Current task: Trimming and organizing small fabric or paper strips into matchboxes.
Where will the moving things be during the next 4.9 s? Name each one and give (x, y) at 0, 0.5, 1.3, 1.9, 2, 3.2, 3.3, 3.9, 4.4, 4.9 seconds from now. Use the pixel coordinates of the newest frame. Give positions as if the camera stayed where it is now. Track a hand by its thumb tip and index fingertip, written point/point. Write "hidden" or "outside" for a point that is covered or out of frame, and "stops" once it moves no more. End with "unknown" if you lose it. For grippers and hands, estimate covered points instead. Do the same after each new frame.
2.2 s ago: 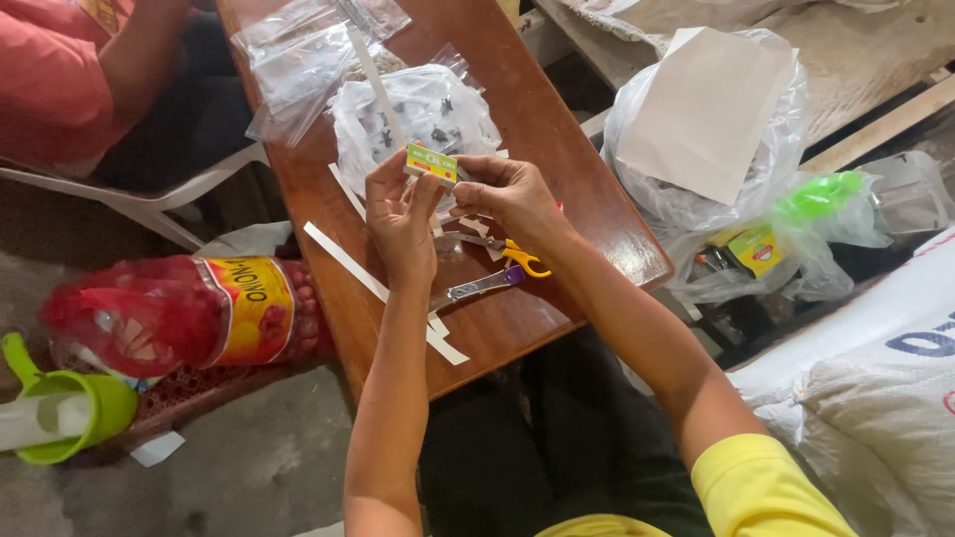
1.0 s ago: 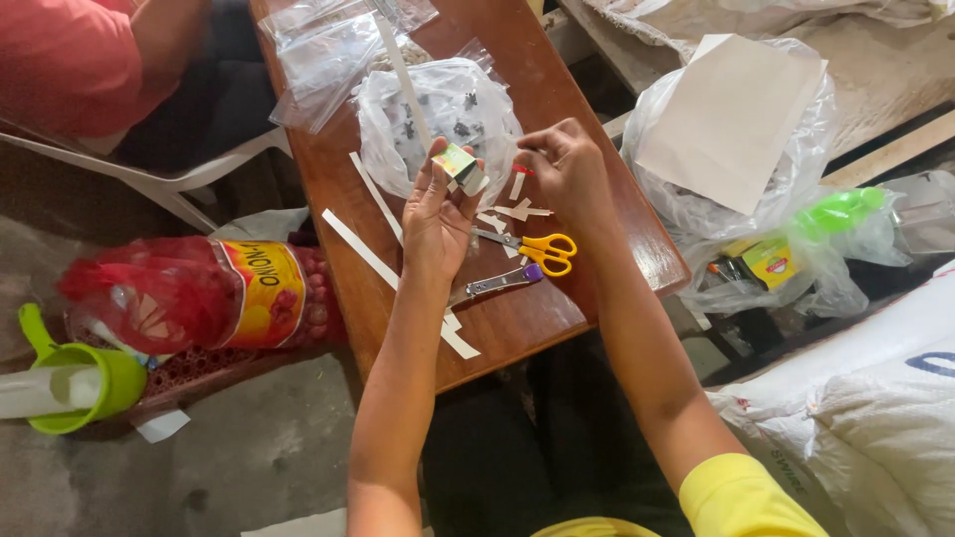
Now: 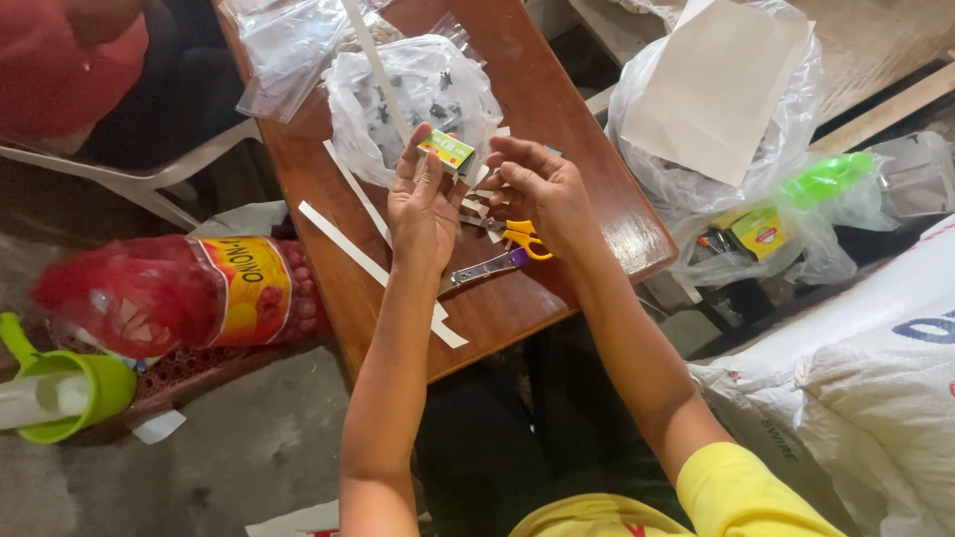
small green and yellow staple box: (445, 151) (456, 158) (465, 159) (442, 159) (435, 159) (474, 162) (462, 158) (441, 159) (445, 158) (470, 167)
bunch of metal staple strips: hidden (492, 178) (494, 180) (505, 186) (505, 183) (513, 196) (515, 197) (506, 190) (606, 172) (633, 184)
left hand: (430, 160)/(421, 128) (445, 164)/(434, 133) (455, 169)/(439, 135) (421, 160)/(429, 138) (413, 159)/(424, 136) (471, 172)/(449, 137) (458, 167)/(433, 133) (419, 163)/(408, 132) (423, 162)/(414, 132) (456, 167)/(451, 140)
right hand: (507, 170)/(495, 145) (504, 181)/(497, 155) (510, 174)/(494, 160) (511, 179)/(497, 156) (512, 179)/(500, 156) (523, 161)/(491, 164) (524, 160)/(491, 164) (518, 183)/(494, 157) (600, 179)/(592, 146) (616, 188)/(611, 165)

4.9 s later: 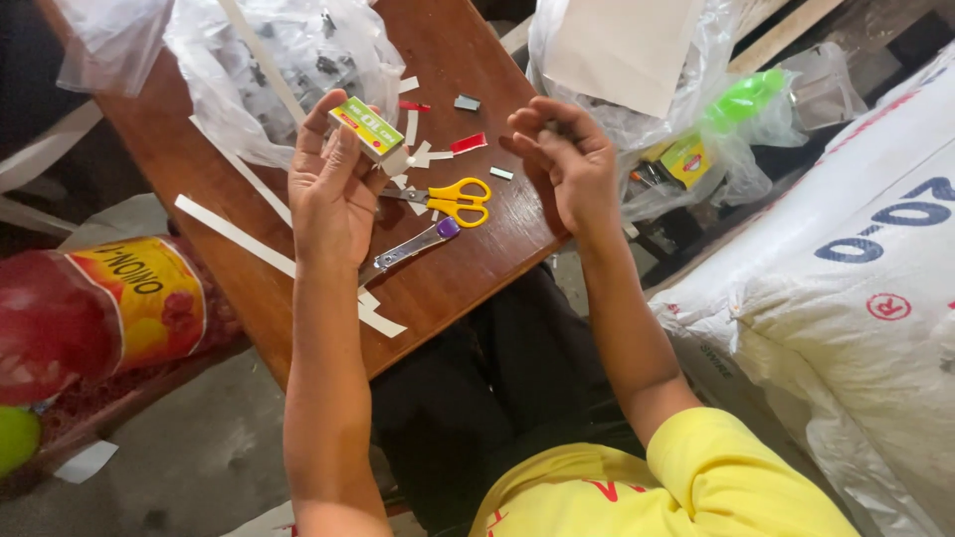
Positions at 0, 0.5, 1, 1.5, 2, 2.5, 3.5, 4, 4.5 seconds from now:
small green and yellow staple box: (369, 130) (373, 137) (392, 138) (388, 135) (393, 133) (405, 135) stops
bunch of metal staple strips: (560, 130) (554, 154) (570, 145) (568, 155) (536, 178) (499, 188) (532, 155) (546, 141) (513, 154)
left hand: (349, 132)/(339, 98) (346, 130)/(355, 98) (355, 139)/(361, 101) (352, 136)/(359, 100) (364, 141)/(362, 107) (383, 152)/(363, 105) (379, 150)/(381, 116) (367, 149)/(378, 120) (374, 143)/(389, 123)
right hand: (542, 136)/(532, 109) (551, 131)/(548, 111) (541, 138)/(544, 117) (536, 148)/(537, 118) (474, 165)/(490, 132) (433, 168)/(449, 131) (430, 155)/(447, 119) (524, 157)/(540, 107) (518, 167)/(508, 108)

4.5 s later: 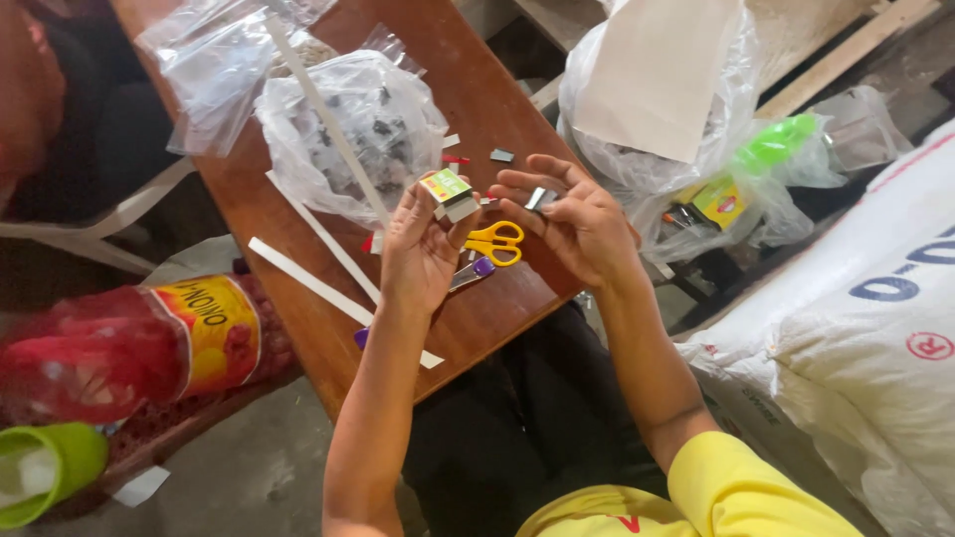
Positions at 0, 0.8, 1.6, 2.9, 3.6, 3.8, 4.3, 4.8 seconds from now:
bunch of metal staple strips: (540, 200) (534, 192) (561, 202) (557, 214) stops
left hand: (419, 193)/(432, 176) (431, 202)/(441, 181) stops
right hand: (545, 211)/(536, 161) (537, 188)/(528, 169) (555, 207)/(545, 204) (575, 174)/(563, 167) (552, 191)/(555, 184) (552, 187)/(555, 184) (554, 195)/(553, 184) (552, 187)/(555, 181)

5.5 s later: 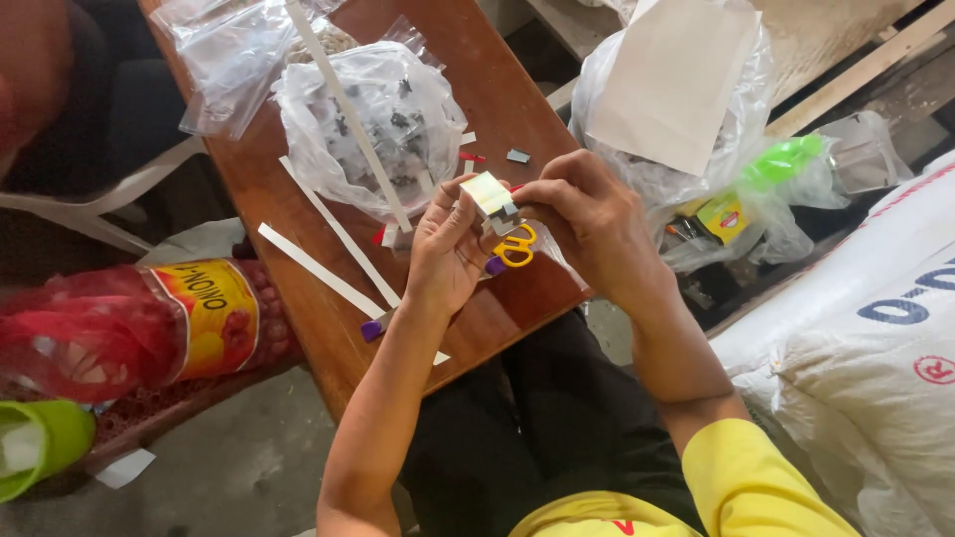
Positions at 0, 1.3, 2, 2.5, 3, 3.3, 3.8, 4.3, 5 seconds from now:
small green and yellow staple box: (488, 195) (486, 193) (490, 196) (494, 197) (470, 188) (468, 189) (473, 197) (463, 188) (471, 190)
left hand: (462, 202)/(469, 180) (458, 203)/(465, 178) (461, 203)/(470, 180) (464, 204)/(473, 182) (441, 191)/(457, 178) (439, 190)/(456, 175) (442, 197)/(459, 175) (433, 192)/(446, 169) (441, 194)/(455, 170)
right hand: (527, 200)/(518, 198) (519, 217)/(503, 212) (516, 215)/(507, 214) (516, 215)/(508, 213) (553, 200)/(557, 197) (591, 197)/(593, 194) (574, 213)/(573, 209) (601, 201)/(598, 199) (573, 221)/(589, 210)

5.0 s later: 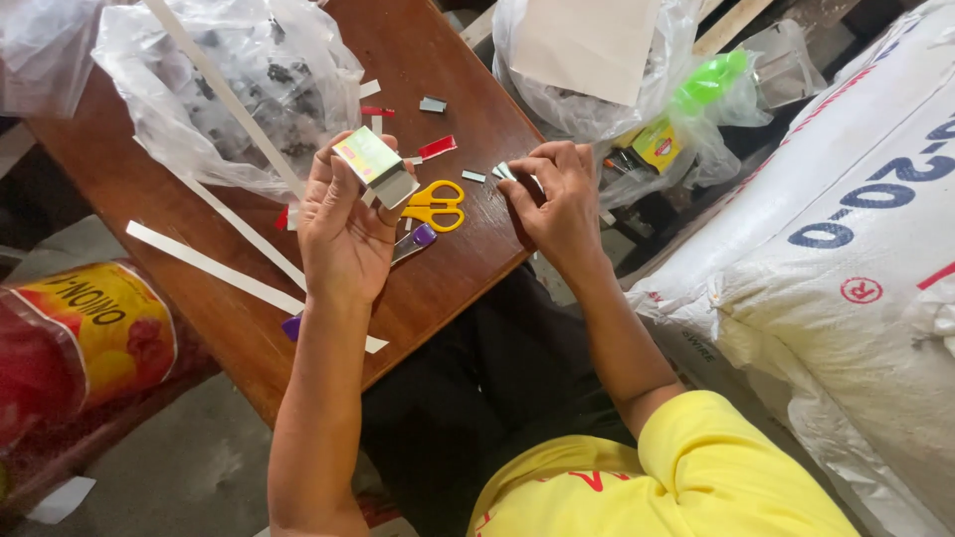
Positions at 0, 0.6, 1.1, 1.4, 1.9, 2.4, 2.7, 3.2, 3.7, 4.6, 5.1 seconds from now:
small green and yellow staple box: (372, 160) (382, 165) (390, 168) (389, 168) (389, 167) (391, 166) (391, 163) (398, 169) (400, 310) (393, 286) (362, 237)
bunch of metal staple strips: (503, 172) (497, 175) (491, 181) (484, 186) (493, 188) (453, 193) (406, 199) (392, 213) hidden hidden hidden
left hand: (334, 169)/(349, 135) (343, 172)/(357, 138) (350, 177)/(363, 139) (349, 176)/(366, 139) (351, 175)/(365, 142) (357, 173)/(370, 146) (354, 173)/(367, 150) (360, 175)/(372, 157) (361, 321)/(363, 287) (362, 311)/(353, 280) (341, 265)/(332, 237)
right hand: (500, 179)/(516, 164) (498, 178)/(506, 165) (503, 177)/(500, 175) (506, 186)/(496, 184) (498, 195)/(487, 184) (474, 188)/(466, 177) (432, 195)/(425, 190) (431, 200)/(417, 200) (494, 252)/(481, 250) (459, 330)/(448, 318) (416, 261)/(395, 261)

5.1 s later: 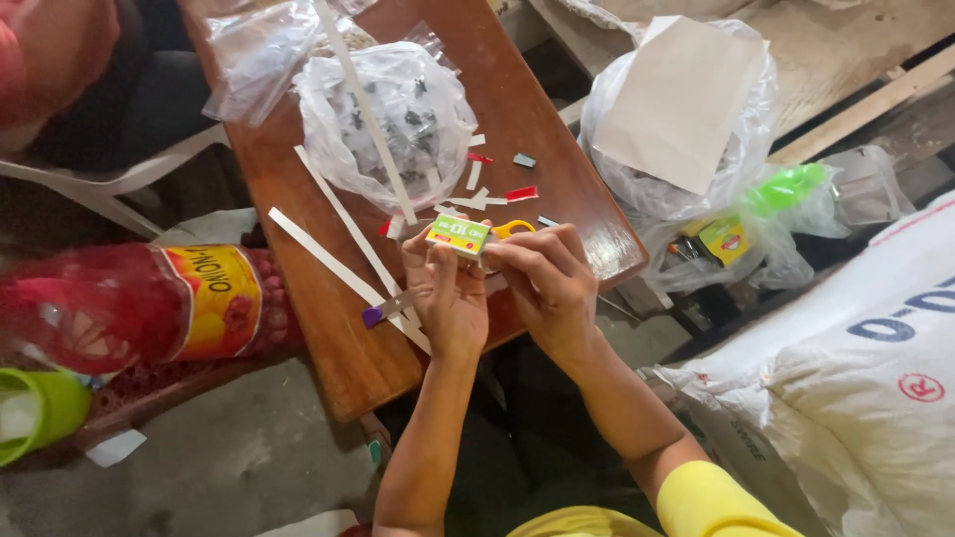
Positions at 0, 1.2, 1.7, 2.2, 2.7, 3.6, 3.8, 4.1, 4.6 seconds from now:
small green and yellow staple box: (458, 236) (475, 176) (484, 182) (480, 182) (482, 184) (494, 189) (497, 189) (491, 189) (489, 191)
left hand: (439, 252)/(434, 233) (463, 187)/(447, 169) (472, 197)/(452, 174) (470, 194)/(450, 172) (458, 192)/(462, 174) (470, 196)/(464, 176) (476, 197)/(468, 176) (463, 195)/(469, 177) (462, 193)/(471, 174)
right hand: (501, 254)/(488, 246) (500, 202)/(513, 168) (506, 213)/(514, 176) (512, 215)/(519, 184) (530, 215)/(529, 193) (544, 210)/(532, 197) (544, 210)/(534, 198) (541, 211)/(537, 201) (576, 206)/(580, 197)

